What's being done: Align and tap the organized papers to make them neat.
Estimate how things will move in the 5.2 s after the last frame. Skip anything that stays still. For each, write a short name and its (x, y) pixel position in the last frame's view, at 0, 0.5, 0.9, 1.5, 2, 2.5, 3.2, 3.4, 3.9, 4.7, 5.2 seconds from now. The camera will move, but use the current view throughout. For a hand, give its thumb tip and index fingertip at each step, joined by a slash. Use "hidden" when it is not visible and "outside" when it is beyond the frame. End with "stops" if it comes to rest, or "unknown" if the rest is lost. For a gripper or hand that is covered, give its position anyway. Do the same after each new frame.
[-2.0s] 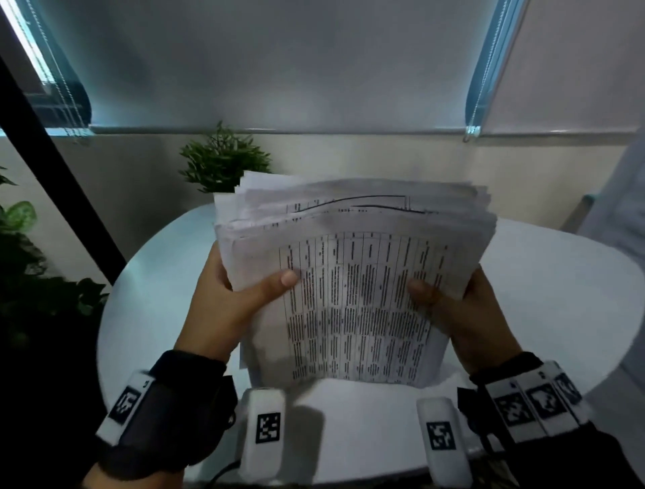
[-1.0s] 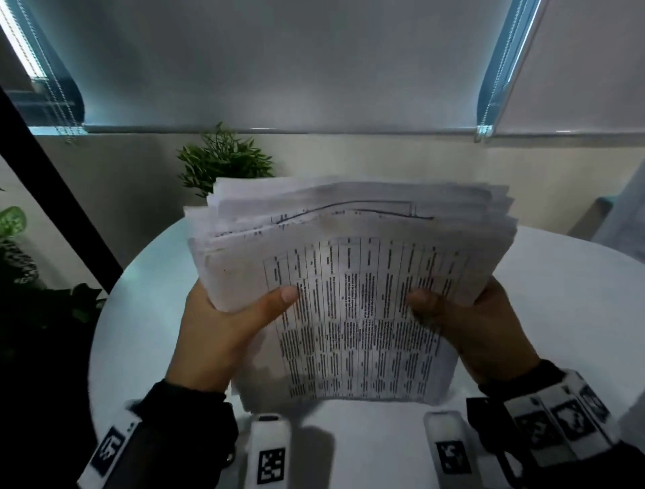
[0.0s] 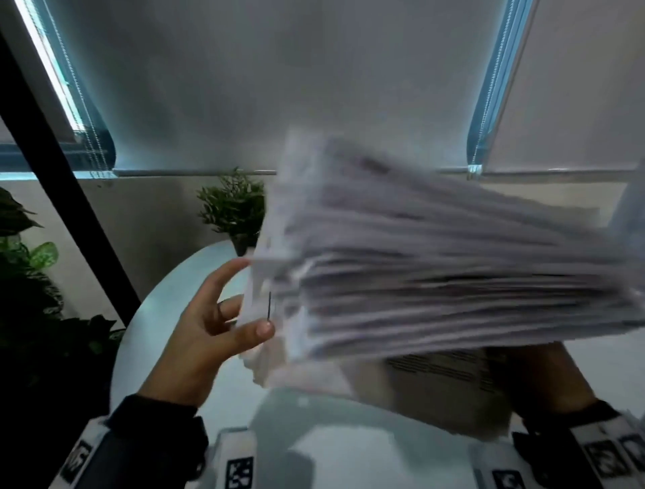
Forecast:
stack of printed papers: (413, 287) (375, 293) (366, 385) (350, 328) (360, 397) (365, 403) (360, 355) (361, 334) (364, 347) (354, 359) (351, 361)
left hand: (287, 345)/(262, 270) (309, 325)/(288, 294) (312, 367)/(263, 309) (299, 308)/(279, 275) (294, 363)/(267, 329) (298, 377)/(287, 347) (304, 371)/(282, 315) (314, 372)/(303, 312) (309, 348)/(275, 296) (296, 363)/(276, 308) (297, 355)/(276, 320)
right hand: (461, 309)/(458, 309) (434, 321)/(440, 281) (434, 370)/(449, 319) (401, 314)/(411, 290) (436, 373)/(436, 324) (408, 390)/(435, 335) (422, 363)/(421, 310) (416, 363)/(422, 306) (431, 338)/(442, 294) (428, 378)/(418, 318) (410, 352)/(417, 311)

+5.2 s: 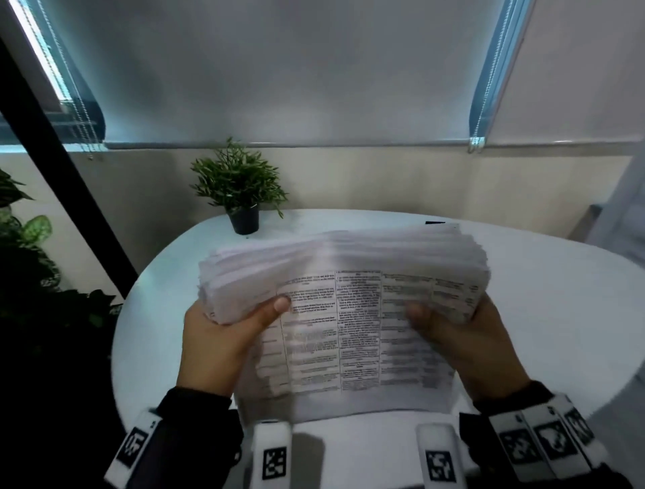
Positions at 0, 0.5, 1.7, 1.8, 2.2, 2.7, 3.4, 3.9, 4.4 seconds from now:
stack of printed papers: (348, 323) (354, 328) (385, 278) (385, 277) (373, 320) (371, 311) (373, 312) (371, 304) (368, 296)
left hand: (294, 317)/(273, 284) (288, 335)/(264, 284) (329, 304)/(313, 264) (350, 316)/(323, 262) (310, 306)/(293, 258) (322, 298)/(314, 261) (327, 313)/(302, 255) (331, 277)/(309, 245) (314, 258)/(271, 209)
right hand: (406, 313)/(414, 276) (439, 344)/(428, 286) (463, 290)/(467, 237) (442, 288)/(453, 239) (422, 329)/(424, 286) (416, 299)/(424, 269) (420, 306)/(429, 261) (431, 275)/(431, 253) (439, 261)/(444, 223)

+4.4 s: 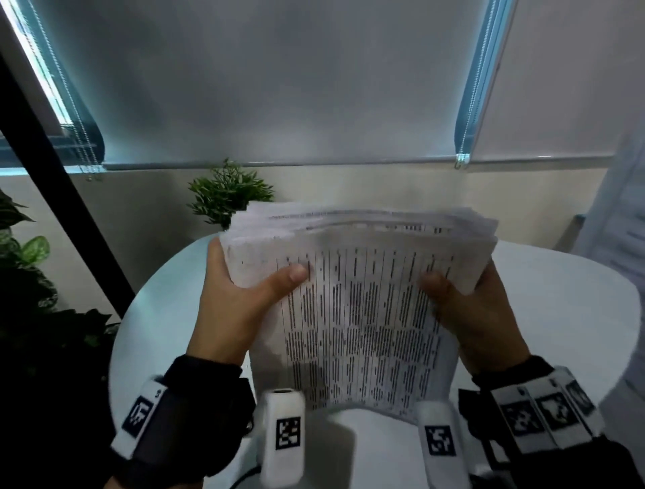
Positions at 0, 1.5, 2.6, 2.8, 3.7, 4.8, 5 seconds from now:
stack of printed papers: (358, 308) (351, 326) (340, 342) (347, 348) (345, 316) (329, 253) (352, 258)
left hand: (306, 274)/(266, 228) (309, 306)/(275, 250) (314, 301)/(296, 272) (304, 321)/(281, 273) (310, 305)/(286, 275) (276, 263)/(256, 239) (300, 294)/(276, 259)
right hand: (422, 274)/(428, 238) (405, 291)/(419, 238) (314, 314)/(314, 220) (400, 287)/(391, 258) (387, 296)/(390, 269) (413, 332)/(411, 278) (412, 316)/(415, 274)

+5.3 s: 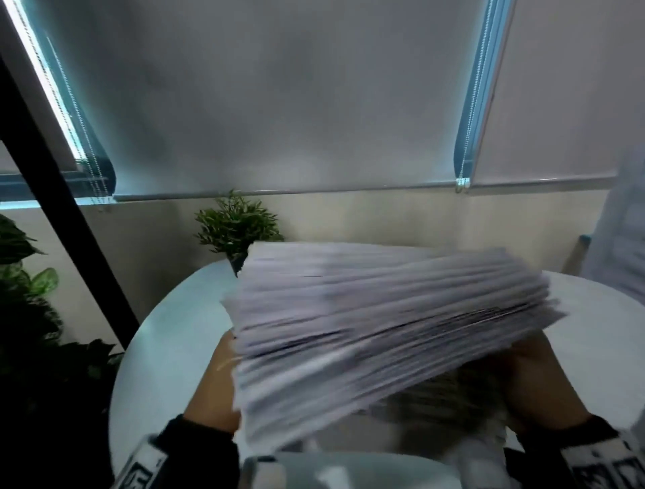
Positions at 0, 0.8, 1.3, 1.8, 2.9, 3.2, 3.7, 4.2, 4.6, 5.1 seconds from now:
stack of printed papers: (378, 348) (364, 367) (365, 381) (363, 399) (379, 323) (365, 391) (353, 350) (359, 382) (358, 372) (349, 390)
left hand: (275, 339)/(276, 319) (305, 375)/(286, 304) (294, 369)/(259, 288) (298, 404)/(267, 310) (309, 313)/(281, 284) (313, 384)/(277, 331) (308, 340)/(281, 308) (312, 379)/(287, 340) (299, 365)/(276, 321) (306, 399)/(293, 356)
right hand: (478, 364)/(456, 323) (439, 386)/(425, 324) (432, 349)/(447, 304) (443, 403)/(443, 316) (442, 319)/(467, 280) (420, 383)/(436, 343) (385, 357)/(434, 307) (421, 395)/(419, 356) (434, 399)/(430, 333) (410, 407)/(405, 358)

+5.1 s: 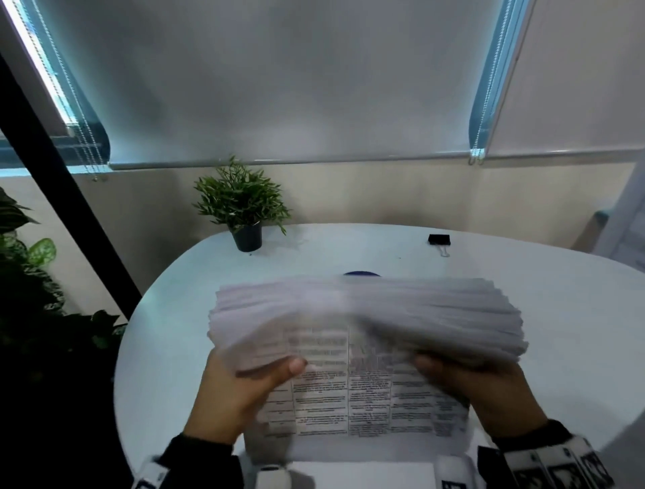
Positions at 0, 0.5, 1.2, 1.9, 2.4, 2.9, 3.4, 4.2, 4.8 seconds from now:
stack of printed papers: (361, 368) (359, 345) (374, 338) (384, 326) (376, 349) (362, 337) stops
left hand: (315, 378)/(300, 332) (305, 343)/(293, 309) (360, 308)/(353, 299) (337, 299)/(288, 247) (331, 357)/(308, 296) (319, 344)/(305, 300) (311, 338)/(291, 293) (305, 339)/(291, 295) (305, 321)/(296, 287)
right hand: (428, 389)/(420, 336) (412, 347)/(422, 300) (406, 364)/(446, 226) (437, 338)/(445, 285) (433, 363)/(426, 305) (405, 358)/(405, 304) (405, 346)/(405, 316) (413, 338)/(415, 308) (420, 330)/(419, 294)

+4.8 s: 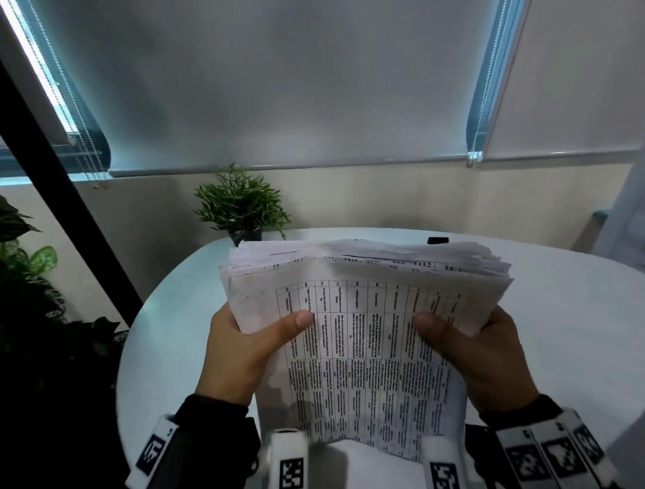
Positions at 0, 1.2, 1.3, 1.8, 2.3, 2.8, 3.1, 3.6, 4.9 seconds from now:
stack of printed papers: (365, 345) (366, 229) (371, 237) (400, 299) (394, 315) (500, 306) (361, 323) (373, 369) (351, 396)
left hand: (307, 327)/(298, 293) (298, 278)/(274, 231) (288, 282)/(271, 241) (221, 281)/(111, 258) (395, 342)/(346, 201) (348, 304)/(341, 243) (341, 308)/(315, 294) (336, 377)/(324, 315) (329, 391)/(325, 354)
right hand: (421, 334)/(420, 298) (399, 334)/(414, 273) (414, 347)/(412, 279) (448, 313)/(460, 270) (427, 312)/(407, 300) (328, 325)/(338, 225) (469, 277)/(447, 226) (436, 313)/(421, 268) (347, 363)/(349, 338)

